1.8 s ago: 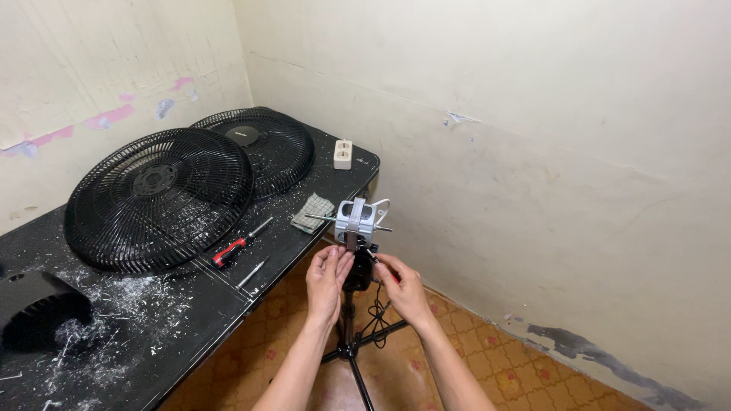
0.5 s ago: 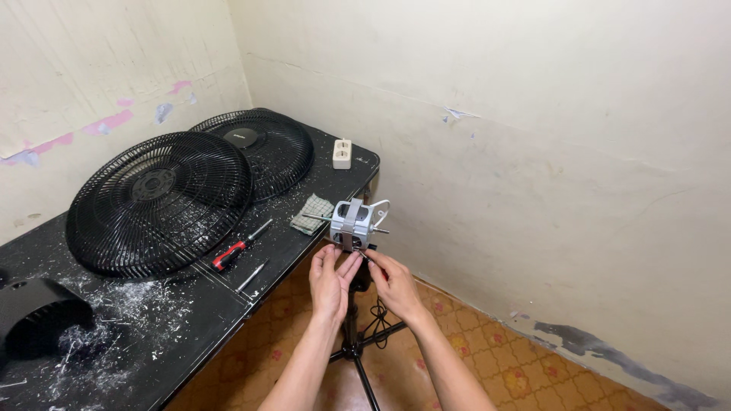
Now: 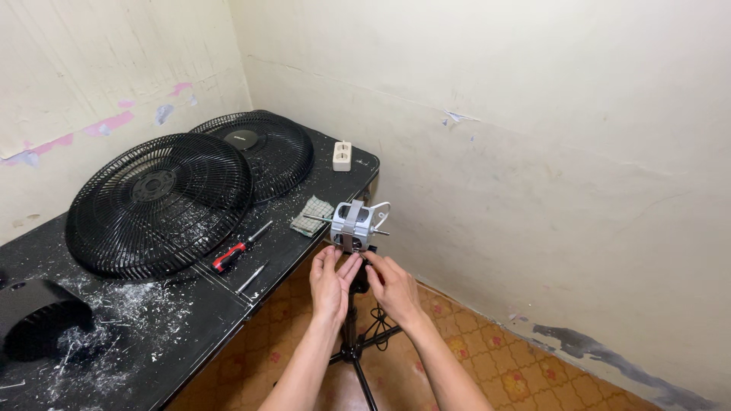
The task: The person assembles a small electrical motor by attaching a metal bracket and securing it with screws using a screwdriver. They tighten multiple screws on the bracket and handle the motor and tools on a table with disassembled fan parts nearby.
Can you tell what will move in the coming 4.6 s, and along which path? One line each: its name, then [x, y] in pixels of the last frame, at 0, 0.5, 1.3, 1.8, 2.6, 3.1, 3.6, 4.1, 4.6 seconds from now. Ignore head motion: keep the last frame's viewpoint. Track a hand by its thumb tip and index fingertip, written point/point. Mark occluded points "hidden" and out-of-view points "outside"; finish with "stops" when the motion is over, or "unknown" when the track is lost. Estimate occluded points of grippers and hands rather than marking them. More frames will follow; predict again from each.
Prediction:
red and orange screwdriver: [375, 268] [378, 269] [401, 257] [396, 259] [393, 258] [392, 259] [387, 271] [372, 273] [374, 279]
left hand: [328, 251]/[334, 248] [331, 253]/[336, 250] [344, 255]/[349, 253] [344, 253]/[348, 250] [342, 255]/[347, 253] [355, 261]/[346, 253] [352, 257]/[341, 248] stops
right hand: [368, 270]/[368, 254] [373, 269]/[374, 254] [405, 255]/[407, 250] [404, 253]/[399, 254] [401, 253]/[397, 253] [399, 252]/[396, 255] [383, 272]/[389, 266] [377, 289]/[384, 269] [374, 297]/[387, 279]

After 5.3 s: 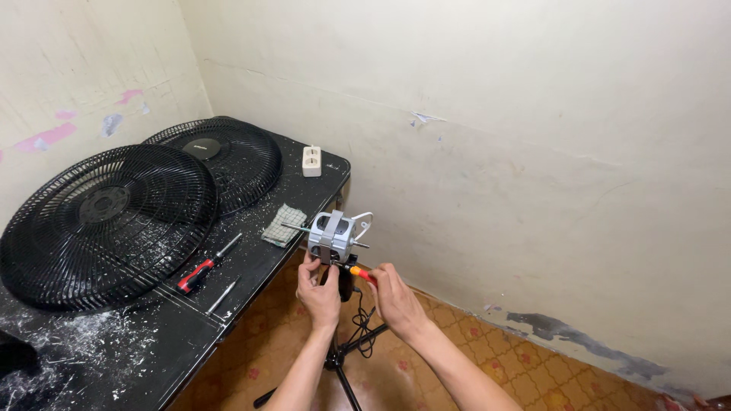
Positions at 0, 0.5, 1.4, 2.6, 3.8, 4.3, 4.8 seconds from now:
right hand: [367, 283]/[372, 272] [371, 279]/[376, 267] [375, 286]/[382, 268] [381, 275]/[370, 264] [369, 280]/[367, 267] [364, 287]/[366, 271] [373, 290]/[363, 269]

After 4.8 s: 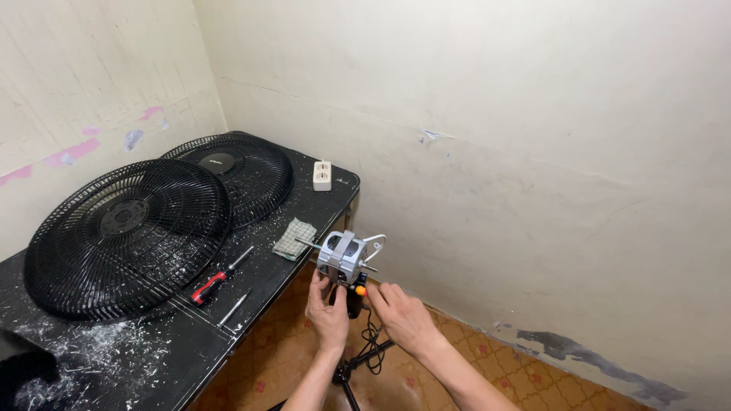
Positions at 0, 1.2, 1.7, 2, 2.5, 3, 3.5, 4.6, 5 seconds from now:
red and orange screwdriver: [363, 291] [366, 301] [361, 294] [358, 295] [373, 281] [371, 285] [366, 283] [358, 297] [368, 306]
left hand: [341, 287]/[329, 281] [340, 289]/[326, 282] [310, 260]/[315, 263] [316, 244]/[332, 238] [333, 256]/[324, 235] [333, 258]/[328, 240] [313, 278]/[315, 264] [315, 282]/[325, 285] [313, 292]/[317, 284]
right hand: [382, 308]/[371, 286] [365, 311]/[369, 296] [382, 313]/[371, 286] [378, 316]/[367, 287] [382, 287]/[379, 271] [377, 292]/[377, 284] [383, 294]/[377, 281] [357, 300]/[365, 299] [365, 309]/[371, 302]

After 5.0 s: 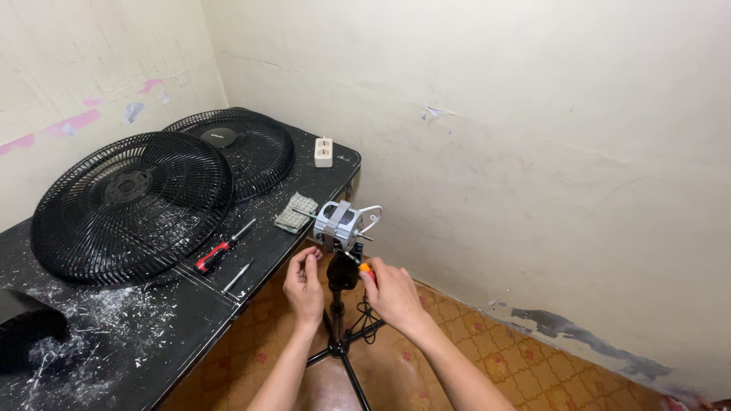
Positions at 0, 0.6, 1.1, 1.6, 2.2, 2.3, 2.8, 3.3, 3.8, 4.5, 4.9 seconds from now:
silver fan motor on black stand: [337, 225] [337, 225] [337, 225] [337, 225] [329, 226] [328, 227] [328, 230] [312, 231] [303, 224] [294, 244] [293, 251]
red and orange screwdriver: [365, 269] [320, 304] [167, 316] [151, 324] [154, 327] [155, 327] [157, 324] [157, 323] [158, 323] [150, 318] [151, 318]
left hand: [313, 256]/[316, 249] [323, 318]/[317, 301] [176, 319]/[161, 319] [162, 322]/[147, 317] [179, 322]/[155, 313] [180, 324]/[156, 315] [182, 322]/[148, 307] [178, 319]/[146, 305] [177, 319]/[145, 306] [174, 316]/[133, 300] [174, 317]/[133, 300]
right hand: [362, 272]/[368, 266] [342, 306]/[348, 289] [399, 272]/[404, 256] [355, 272]/[363, 231] [334, 271]/[331, 254] [333, 272]/[330, 257] [333, 270]/[334, 256] [316, 272]/[324, 261] [300, 262]/[316, 254] [291, 303]/[332, 264] [316, 286]/[325, 261]

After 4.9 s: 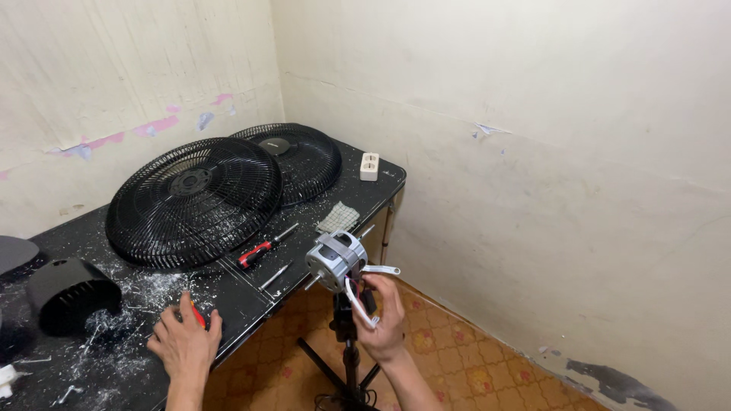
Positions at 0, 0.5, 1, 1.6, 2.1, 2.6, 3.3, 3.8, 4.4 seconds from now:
small metal bolt: hidden hidden hidden hidden [79, 396] [79, 396] [99, 376] [214, 315] [291, 305]
left hand: [217, 316]/[183, 294] [240, 318]/[214, 297] [345, 278]/[337, 245] [222, 309]/[218, 297] outside/[55, 408] [83, 405]/[72, 405] [101, 379]/[92, 378] [218, 319]/[211, 313] [286, 309]/[288, 300]
right hand: [356, 300]/[367, 275] [377, 291]/[372, 269] [371, 310]/[369, 270] [289, 317]/[275, 307] [176, 360]/[160, 352] [173, 368]/[163, 360] [197, 340]/[191, 334] [249, 329]/[245, 321] [308, 306]/[306, 291]

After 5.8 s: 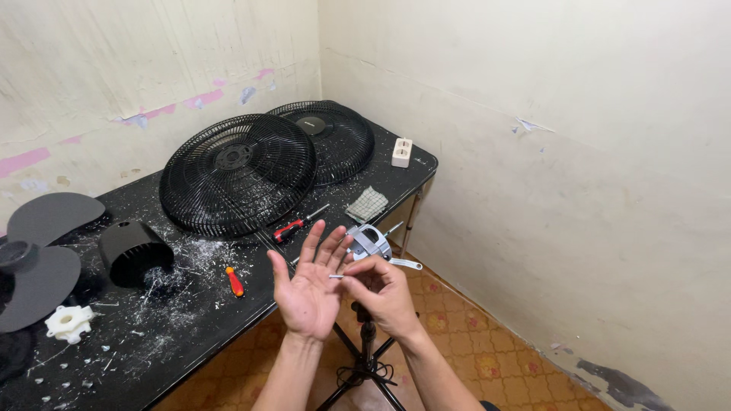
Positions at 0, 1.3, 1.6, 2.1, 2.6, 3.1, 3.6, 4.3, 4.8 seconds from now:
silver fan motor on black stand: [367, 244] [367, 244] [367, 244] [367, 244] [367, 244] [364, 252] [374, 244] [367, 235] [362, 217]
small metal bolt: [337, 276] [366, 272] [371, 273] [362, 272] [364, 271] [384, 263] [379, 288] [373, 264] [383, 249]
left hand: [269, 253]/[322, 224] [364, 277]/[367, 260] [362, 281]/[367, 271] [355, 281]/[354, 266] [365, 277]/[357, 267] [369, 286]/[344, 231] [361, 263]/[354, 225] [371, 248]/[349, 215] [362, 231]/[343, 200]
right hand: [347, 281]/[348, 272] [377, 277]/[381, 272] [376, 277]/[379, 273] [372, 276]/[374, 271] [372, 272]/[375, 269] [392, 266]/[397, 264] [384, 291]/[388, 287] [380, 265]/[384, 263] [390, 250]/[393, 248]

